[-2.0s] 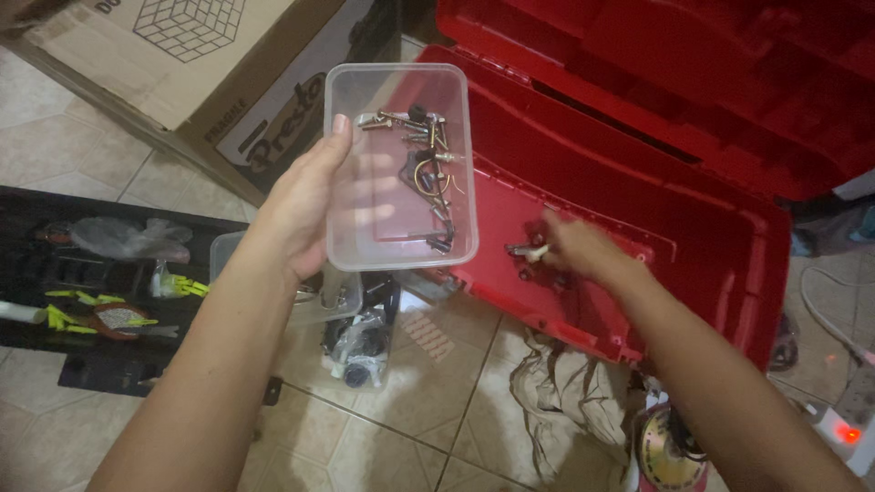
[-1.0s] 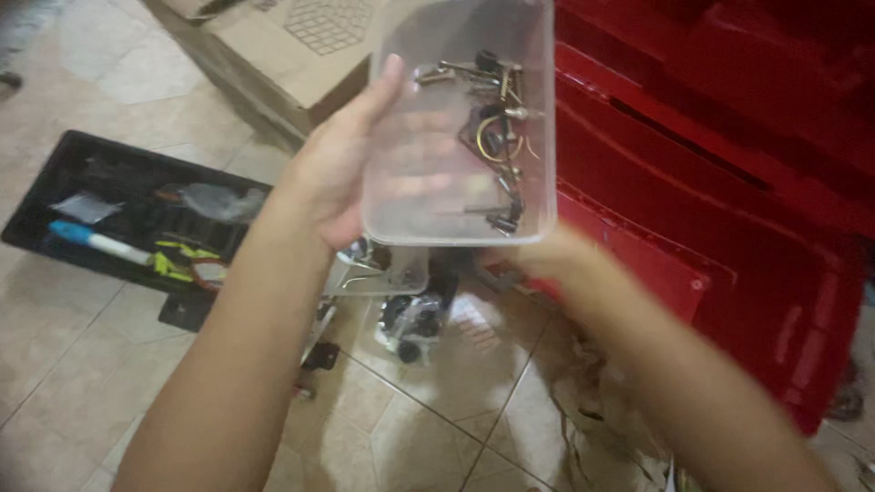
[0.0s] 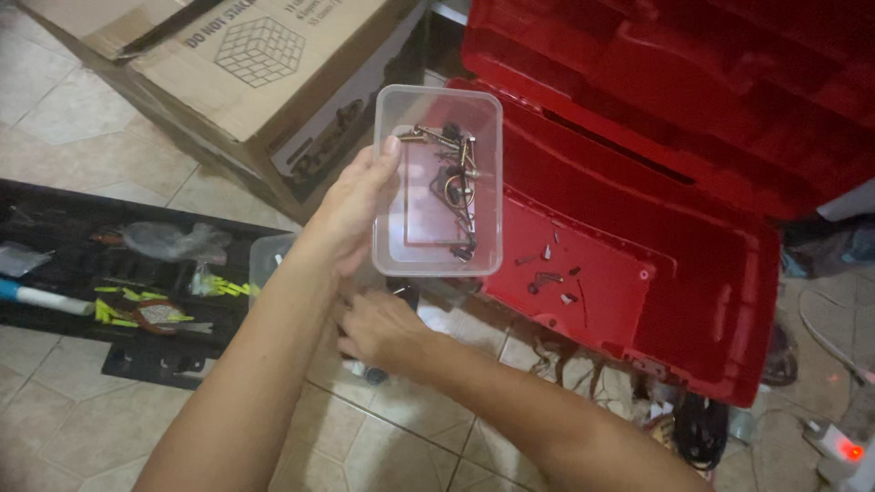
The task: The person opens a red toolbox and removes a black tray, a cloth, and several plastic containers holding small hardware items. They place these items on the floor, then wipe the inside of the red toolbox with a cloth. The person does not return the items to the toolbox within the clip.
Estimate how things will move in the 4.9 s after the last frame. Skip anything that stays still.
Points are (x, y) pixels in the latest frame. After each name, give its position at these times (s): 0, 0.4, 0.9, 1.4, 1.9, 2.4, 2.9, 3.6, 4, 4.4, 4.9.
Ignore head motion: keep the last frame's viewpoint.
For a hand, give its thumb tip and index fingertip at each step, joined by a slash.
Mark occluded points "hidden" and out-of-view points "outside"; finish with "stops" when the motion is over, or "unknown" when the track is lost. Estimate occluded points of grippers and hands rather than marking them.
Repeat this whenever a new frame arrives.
clear plastic container of screws: (437, 180) (432, 187) (430, 183) (498, 195) (499, 203) stops
long metal screw: (528, 258) (528, 258) (528, 258) (543, 242) (558, 227) (572, 213) (519, 182) (482, 224) stops
small silver screw: (555, 234) (555, 234) (555, 234) (555, 234) (555, 234) (555, 234) (555, 234) (555, 234) (559, 223) (562, 212) (567, 198)
left hand: (389, 142)/(411, 149) (389, 150)/(402, 157) (383, 148)/(402, 153) (461, 161)/(470, 169) (471, 172)/(469, 176) (470, 171)/(468, 173) (470, 171)/(474, 176) stops
right hand: (343, 342)/(346, 323) (354, 333)/(328, 318) (354, 364)/(338, 347) (556, 247)/(565, 235) (542, 266)/(539, 235) (565, 212)/(565, 207) (533, 192)/(534, 180) (576, 259)/(577, 250) (569, 249)/(571, 235) (568, 245)/(567, 232) (575, 209)/(570, 206)

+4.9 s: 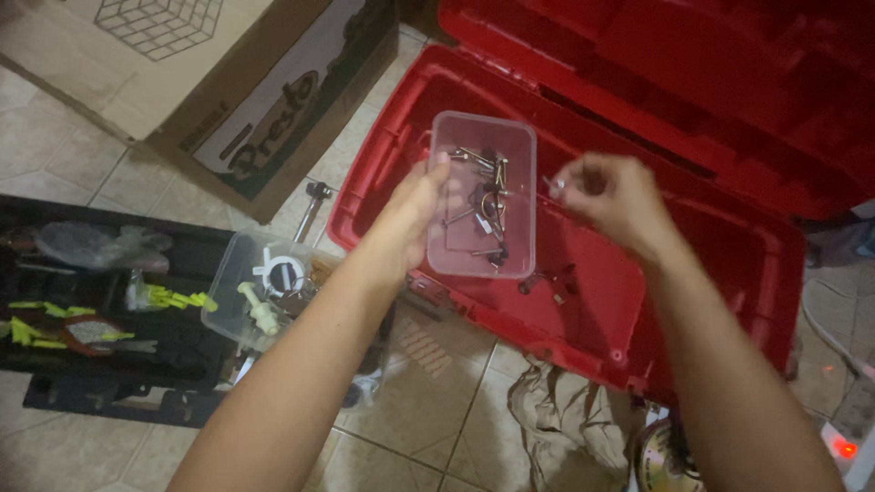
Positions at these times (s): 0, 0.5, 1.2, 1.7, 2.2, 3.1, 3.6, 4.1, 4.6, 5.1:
clear plastic container of screws: (483, 195) (484, 200) (485, 196) (483, 197) (483, 197) (482, 198) (481, 201) (489, 191) (359, 97) (335, 116)
long metal screw: (459, 217) (462, 218) (465, 220) (464, 220) (465, 221) (465, 220) (466, 225) (418, 201) (327, 154) (303, 175)
small silver screw: (556, 186) (485, 179) hidden hidden hidden hidden hidden hidden hidden hidden
small black plastic piece: (569, 270) (569, 270) (571, 258) hidden hidden (613, 237) hidden hidden hidden hidden
left hand: (445, 159)/(450, 163) (449, 159)/(469, 170) (449, 159)/(455, 163) (449, 161)/(452, 163) (448, 161)/(452, 165) (449, 160)/(455, 167) (449, 163)/(458, 168) (454, 151)/(465, 153) (244, 3)/(337, 43) (234, 56)/(290, 84)
right hand: (566, 200)/(560, 196) (493, 201)/(483, 165) (573, 278)/(571, 262) (602, 253)/(603, 245) (567, 270)/(586, 267) (632, 223)/(617, 237) (576, 325)/(585, 307) (594, 277)/(596, 281) (390, 338)/(408, 329) (300, 302)/(299, 284)

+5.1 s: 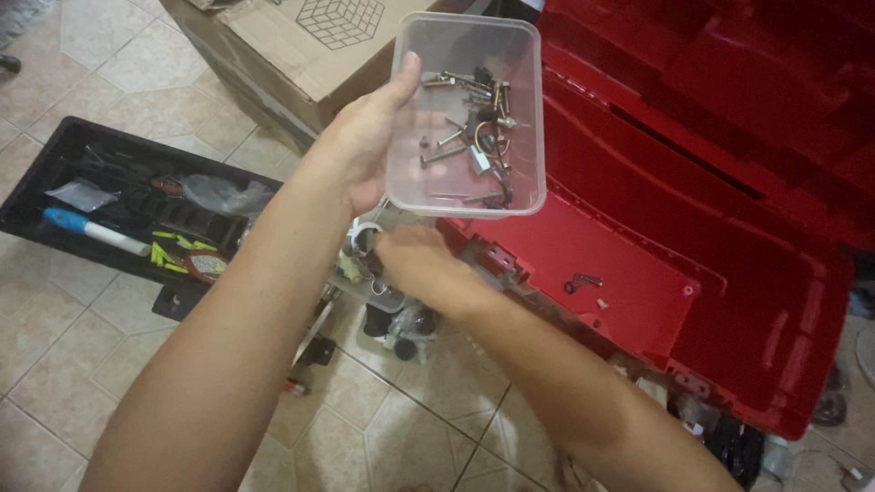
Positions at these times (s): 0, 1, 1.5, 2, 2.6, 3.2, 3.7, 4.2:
clear plastic container of screws: (466, 115) (549, 168) (551, 184) (551, 185) (549, 191) stops
bolt with black round head: (570, 287) (570, 287) (570, 287) (577, 287) (636, 204) (507, 247) stops
left hand: (412, 60)/(431, 88) (515, 126)/(529, 144) (523, 141)/(535, 158) (521, 142)/(528, 162) (522, 149)/(524, 160) (522, 153)/(529, 165) stops
right hand: (390, 275)/(390, 260) (614, 296)/(607, 276) (608, 274)/(600, 270) (586, 294)/(586, 289) (637, 229)/(634, 224) (623, 192)/(616, 180) (623, 252)/(624, 242) (595, 290)/(601, 282)

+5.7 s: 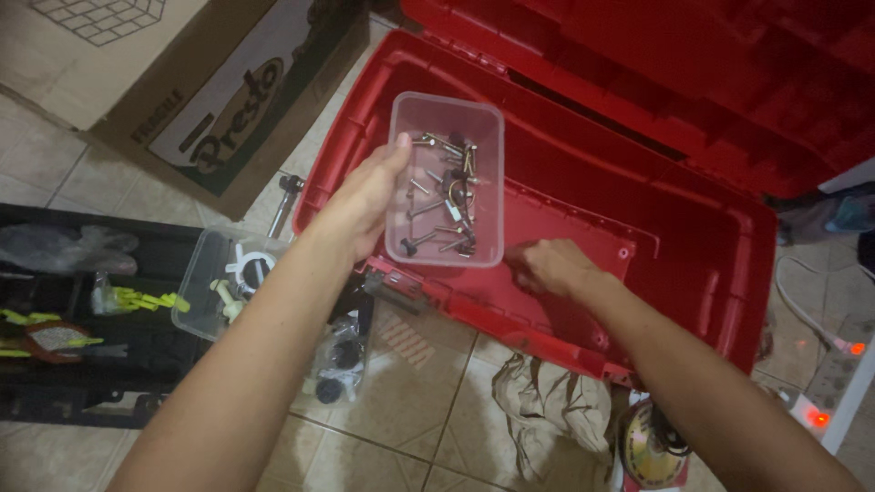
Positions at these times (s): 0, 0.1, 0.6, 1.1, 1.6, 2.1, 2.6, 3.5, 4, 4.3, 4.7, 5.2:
clear plastic container of screws: (446, 179) (443, 180) (454, 173) (278, 187) (189, 307) (271, 303) (235, 285) (78, 335) (116, 311) stops
bolt with black round head: (410, 246) (409, 247) (416, 244) (230, 310) (145, 419) (226, 411) hidden hidden hidden hidden hidden hidden
left hand: (404, 140)/(423, 150) (402, 140)/(423, 151) (412, 130)/(431, 140) (124, 158)/(201, 143) (28, 339)/(79, 311) (134, 327)/(186, 298) (98, 319)/(148, 304) (24, 254)/outside (638, 439)/(641, 432) (721, 343)/(727, 317) outside/(871, 487) outside
right hand: (522, 275)/(510, 261) (519, 275)/(507, 259) (515, 202)/(515, 188) (411, 175)/(399, 159) (245, 310)/(247, 293) (190, 356)/(134, 337) (215, 301)/(203, 283) (338, 325)/(307, 317) (644, 275)/(635, 250) (838, 376)/(819, 357) outside outside

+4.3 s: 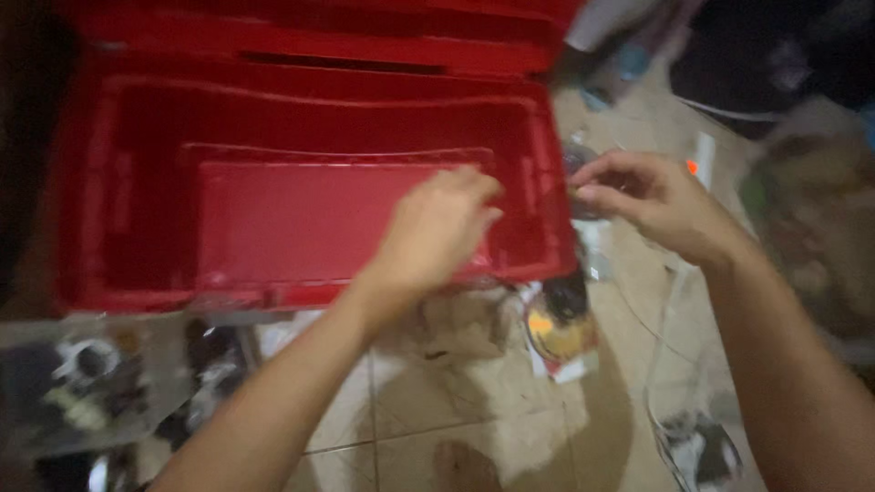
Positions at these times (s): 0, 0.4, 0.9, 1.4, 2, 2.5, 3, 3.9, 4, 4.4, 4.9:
red toolbox: (314, 178) (314, 178) (314, 178) (314, 178) (314, 178) (314, 178) (314, 178) (340, 151) (340, 151) (346, 152) (329, 157)
white and grey patterned cloth: (700, 451) (700, 451) (700, 451) (709, 452) (723, 234) (447, 122) (432, 195) (281, 191) (268, 201) (336, 213) (388, 143)
left hand: (490, 212)/(485, 189) (646, 276)/(656, 263) (712, 425)/(726, 417) (684, 446)/(701, 438) (700, 222)/(694, 181) (286, 101)/(247, 59) (77, 141)/(47, 86) (52, 158)/(47, 103) (52, 158)/(46, 103) (62, 158)/(53, 106) (123, 144)/(104, 96)
right hand: (590, 193)/(579, 185) (757, 305)/(745, 295) (737, 467)/(735, 459) (690, 467)/(712, 439) (748, 251)/(707, 215) (460, 135)/(447, 109) (417, 202)/(428, 147) (295, 219)/(268, 163) (292, 223)/(251, 186) (332, 228)/(322, 218) (402, 129)/(384, 116)

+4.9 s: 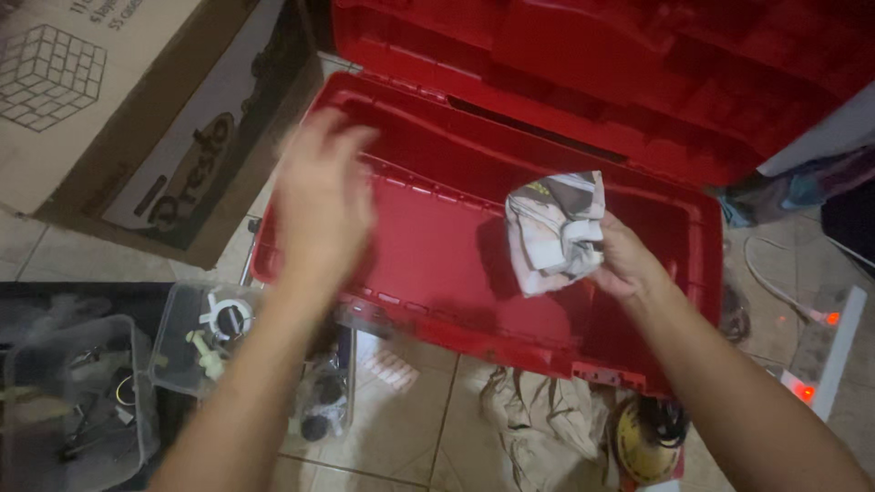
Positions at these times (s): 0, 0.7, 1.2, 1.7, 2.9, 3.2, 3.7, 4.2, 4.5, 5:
red toolbox: (495, 225) (495, 225) (495, 225) (495, 225) (508, 235) (514, 233) (520, 237) (518, 242) (517, 240) (514, 248)
white and grey patterned cloth: (555, 231) (548, 240) (527, 240) (545, 253) (563, 253) (504, 250) (449, 280) (563, 295) (479, 304) (592, 286)
left hand: (358, 181)/(363, 140) (503, 256)/(503, 225) (468, 202)/(468, 204) (506, 177)/(523, 186) (293, 171)/(291, 155) (282, 186)/(287, 161) (278, 190)/(279, 165) (275, 190)/(274, 161) (280, 191)/(279, 168) (282, 190)/(283, 168)
right hand: (576, 224)/(557, 203) (586, 216)/(567, 196) (599, 216)/(590, 205) (547, 247)/(549, 207) (557, 237)/(554, 224) (497, 267)/(520, 206) (445, 299)/(426, 299) (576, 301)/(569, 247) (466, 295)/(455, 278) (585, 285)/(585, 235)

